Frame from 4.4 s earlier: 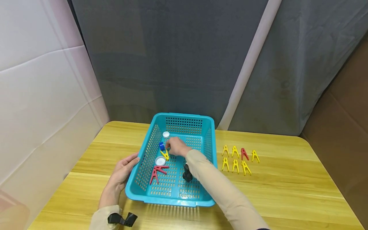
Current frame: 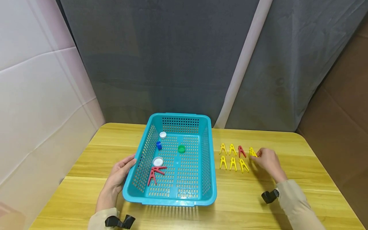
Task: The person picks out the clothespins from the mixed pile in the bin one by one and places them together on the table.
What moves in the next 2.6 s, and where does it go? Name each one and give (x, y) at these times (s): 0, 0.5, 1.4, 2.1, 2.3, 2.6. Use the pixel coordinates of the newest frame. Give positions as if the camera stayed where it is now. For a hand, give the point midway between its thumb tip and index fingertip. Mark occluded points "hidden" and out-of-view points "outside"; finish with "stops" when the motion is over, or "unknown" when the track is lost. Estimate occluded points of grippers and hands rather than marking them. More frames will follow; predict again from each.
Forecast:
yellow clothespin: (253, 154) (255, 162) (256, 165) stops
right hand: (246, 158) (247, 166) (237, 145) (205, 129) (195, 128) unknown

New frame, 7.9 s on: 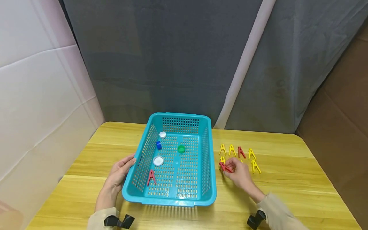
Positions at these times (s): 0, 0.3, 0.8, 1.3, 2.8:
red clothespin: (225, 167) (227, 174) (227, 177) (226, 178) (229, 184)
right hand: (217, 168) (217, 174) (216, 178) (214, 178) (182, 133)

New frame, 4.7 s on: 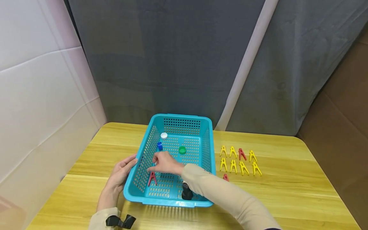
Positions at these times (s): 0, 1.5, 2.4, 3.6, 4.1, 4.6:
red clothespin: (152, 178) (162, 178) (168, 156) (216, 148) (235, 157) (237, 167)
right hand: (144, 167) (150, 173) (161, 154) (207, 145) (226, 154) (228, 165)

